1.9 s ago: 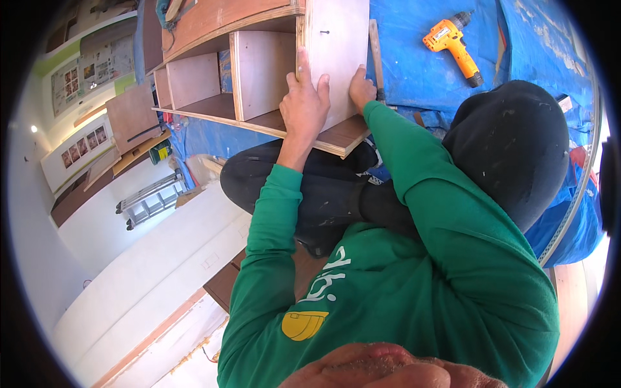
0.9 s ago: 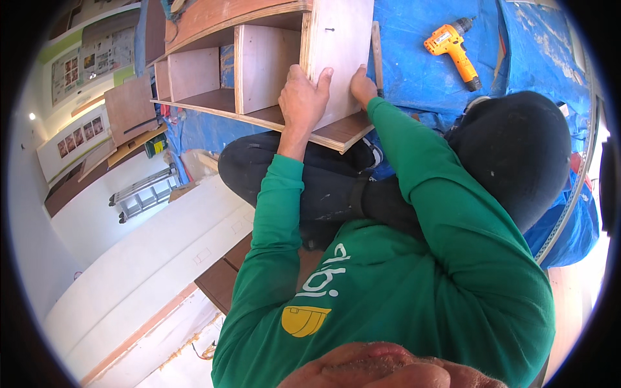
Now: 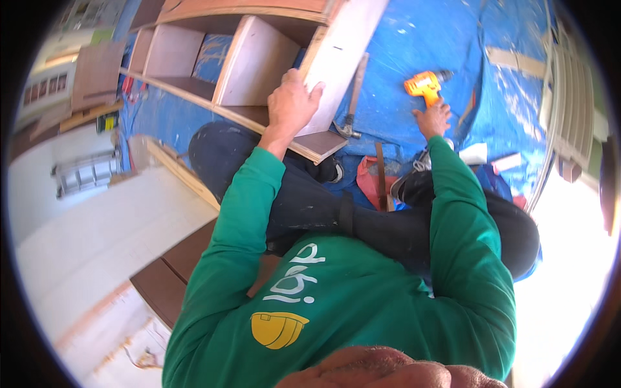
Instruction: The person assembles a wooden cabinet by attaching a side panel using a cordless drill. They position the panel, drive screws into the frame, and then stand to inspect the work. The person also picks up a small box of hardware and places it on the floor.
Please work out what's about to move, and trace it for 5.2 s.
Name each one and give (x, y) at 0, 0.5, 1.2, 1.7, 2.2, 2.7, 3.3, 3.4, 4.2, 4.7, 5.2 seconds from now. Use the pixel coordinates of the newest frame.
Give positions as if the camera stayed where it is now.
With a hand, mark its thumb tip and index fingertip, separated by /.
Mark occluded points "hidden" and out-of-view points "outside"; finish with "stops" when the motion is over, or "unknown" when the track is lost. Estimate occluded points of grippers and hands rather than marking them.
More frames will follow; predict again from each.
orange cordless drill: (425, 85) (450, 55) (393, 118) (389, 115) (386, 114) (388, 110) (394, 104) (395, 102) (388, 86) (394, 78) (547, 151)
plywood side panel: (342, 48) (343, 49) (362, 13) (360, 12) (358, 13) (359, 15) (344, 41) (343, 43) (336, 60) (341, 48) (345, 35)
left hand: (323, 86)/(297, 84) (325, 81)/(301, 75) (327, 79)/(303, 73) (327, 79)/(303, 72) (328, 80)/(304, 73) (328, 81)/(305, 74) (327, 82)/(301, 75) (327, 82)/(301, 76) (329, 86)/(303, 83) (326, 87)/(300, 82) (327, 40)/(316, 37)
right hand: (413, 107)/(443, 99) (428, 47)/(435, 38) (378, 100)/(381, 85) (379, 100)/(382, 85) (376, 100)/(380, 86) (377, 100)/(379, 87) (379, 96)/(381, 88) (378, 97)/(381, 90) (380, 99)/(380, 92) (375, 94)/(374, 81) (508, 104)/(505, 74)

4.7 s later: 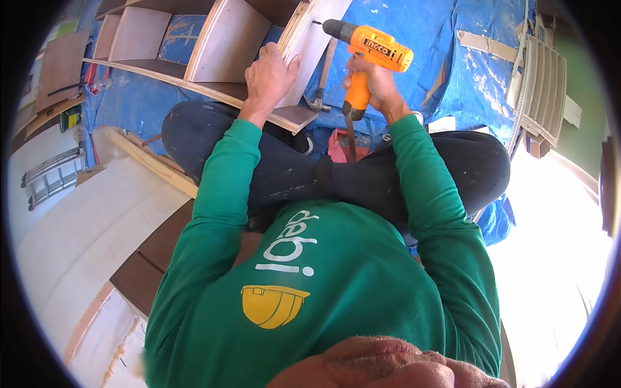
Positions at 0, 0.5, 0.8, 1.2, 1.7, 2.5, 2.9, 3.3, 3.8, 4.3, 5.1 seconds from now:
orange cordless drill: (373, 50) (509, 79) (532, 113) (540, 125) (544, 99) (494, 73) (531, 83) (462, 96) (424, 105) stops
claw hammer with wooden handle: (325, 73) (325, 73) (325, 73) (325, 73) (325, 73) (325, 73) (325, 73) (325, 73) (325, 73) (338, 68) (310, 103)
plywood side panel: (316, 24) (320, 12) (322, 9) (322, 11) (319, 17) (301, 59) (307, 53) (306, 51) (305, 24) (316, 5) (317, 10)
left hand: (299, 61)/(274, 57) (302, 17)/(290, 14) (301, 10)/(301, 11) (308, 14)/(307, 20) (272, 87)/(258, 89) (286, 44)/(257, 22) (298, 43)/(275, 19) (297, 66)/(282, 62) (287, 79)/(275, 74) (292, 79)/(285, 75) (303, 58)/(296, 54)
right hand: (349, 67)/(348, 55) (481, 76)/(478, 51) (519, 93)/(514, 71) (533, 109)/(530, 89) (543, 86)/(537, 62) (499, 40)/(481, 9) (540, 52)/(528, 30) (459, 108)/(470, 98) (441, 83)/(438, 67) (324, 99)/(323, 97) (305, 107)/(312, 92)

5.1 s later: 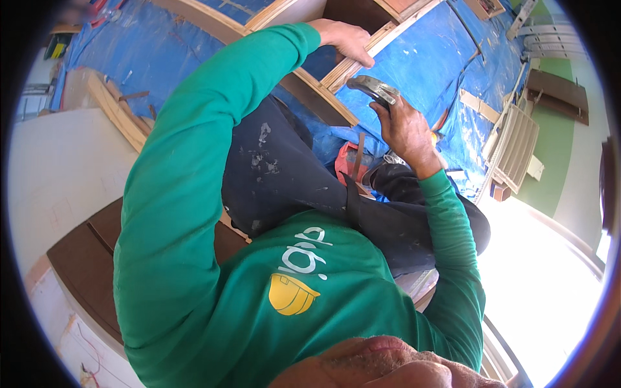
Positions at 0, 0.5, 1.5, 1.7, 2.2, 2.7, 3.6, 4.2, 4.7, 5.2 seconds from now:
orange cordless drill: (428, 141) (428, 141) (428, 141) (428, 141) (428, 141) (428, 141) (428, 141) (504, 160) (567, 174) (471, 106)
claw hammer with wooden handle: (393, 105) (374, 104) (483, 132) (477, 148) (443, 115) (438, 99) stops
plywood side panel: (393, 34) (394, 32) (407, 28) stops
left hand: (368, 66)/(356, 60) (370, 68)/(358, 61) (352, 59)/(343, 37) (363, 46)/(359, 35) (512, 193)/(531, 187) (408, 49)/(408, 44) outside (396, 46)/(395, 45) (407, 132)/(403, 128) (368, 130)/(365, 128)
right hand: (375, 107)/(385, 97) (356, 103)/(366, 98) (457, 109)/(458, 105) (462, 144)/(460, 140) (430, 110)/(429, 103) (440, 73)/(440, 67) (413, 159)/(423, 155) (485, 148)/(492, 147) (540, 136)/(551, 131) (450, 102)/(446, 98)

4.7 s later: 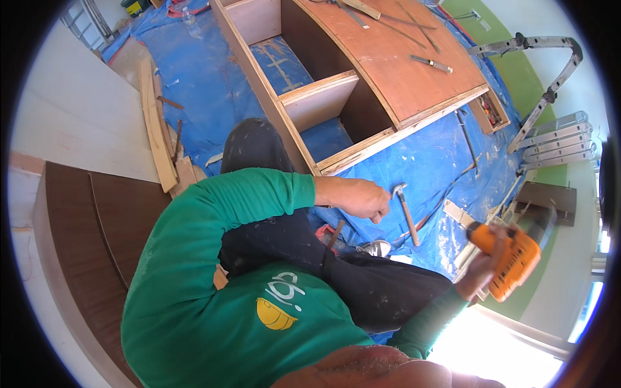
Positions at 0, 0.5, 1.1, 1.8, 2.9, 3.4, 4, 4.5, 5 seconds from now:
orange cordless drill: (511, 256) (439, 205) (427, 201) (409, 204) (408, 203) (433, 199) (409, 226) (397, 235) (378, 233)
small black screw: hidden hidden hidden hidden hidden hidden (377, 157) (367, 175) (357, 170)
left hand: (375, 222)/(373, 218) (346, 216)/(345, 214) (340, 215)/(340, 214) (339, 214)/(336, 212) (337, 211)/(335, 210) (371, 183)/(377, 180) (361, 147)/(369, 148) (359, 163)/(366, 164) (354, 160)/(361, 163)
right hand: (498, 232)/(511, 227) (419, 201)/(417, 199) (407, 203)/(404, 201) (390, 207)/(389, 204) (389, 208)/(387, 205) (411, 197)/(409, 192) (382, 230)/(385, 218) (373, 239)/(375, 227) (373, 233)/(377, 223)

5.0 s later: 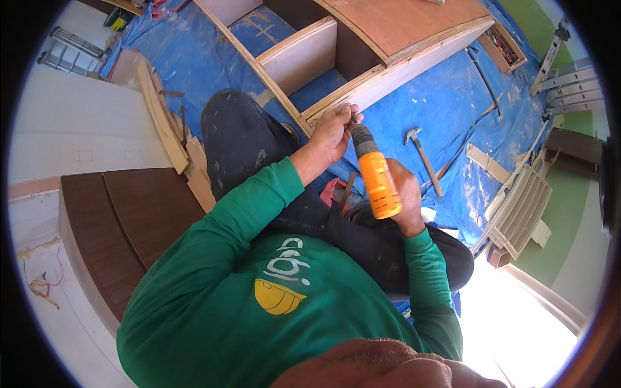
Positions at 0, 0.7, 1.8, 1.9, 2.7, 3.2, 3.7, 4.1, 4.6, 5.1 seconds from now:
plywood side panel: (398, 74) (398, 74) (398, 74) (398, 74) (398, 74) (398, 74) (398, 74) (398, 74) (373, 91) (366, 93)
small black screw: (352, 115) (330, 127) (324, 127) (324, 127) (321, 126) hidden hidden hidden (327, 122) (327, 122)
left hand: (347, 105)/(355, 107) (334, 126)/(341, 127) (326, 129)/(335, 129) (326, 129)/(335, 128) (325, 127)/(334, 129) (326, 126)/(335, 131) (323, 126)/(333, 130) (329, 126)/(338, 132) (350, 109)/(329, 90) (344, 109)/(333, 97)
right hand: (373, 182)/(377, 170) (362, 193)/(362, 185) (363, 185)/(360, 172) (363, 185)/(361, 171) (362, 185)/(361, 175) (361, 184)/(360, 170) (361, 183)/(360, 167) (358, 182)/(359, 169) (359, 178)/(361, 167) (355, 182)/(357, 169)

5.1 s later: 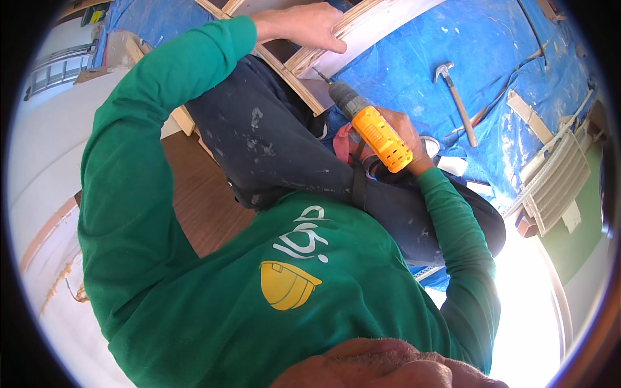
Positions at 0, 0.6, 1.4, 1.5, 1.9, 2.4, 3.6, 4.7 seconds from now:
orange cordless drill: (378, 136) (375, 136) (373, 131) (374, 131) (372, 125) (380, 126) (558, 212) (542, 267)
plywood side panel: (369, 25) (365, 26) (369, 22) (370, 21) (366, 28) (408, 5) stops
left hand: (343, 47)/(329, 32) (343, 46)/(330, 34) (345, 47)/(331, 32) (344, 48)/(330, 33) (343, 48)/(334, 34) (331, 40)/(322, 29) (364, 34)/outside (338, 68)/(346, 59)
right hand: (363, 138)/(366, 121) (363, 133)/(367, 120) (372, 120)/(372, 110) (370, 121)/(370, 112) (374, 113)/(373, 103) (391, 114)/(389, 104) (557, 177)/(567, 175) (552, 264)/(559, 249)

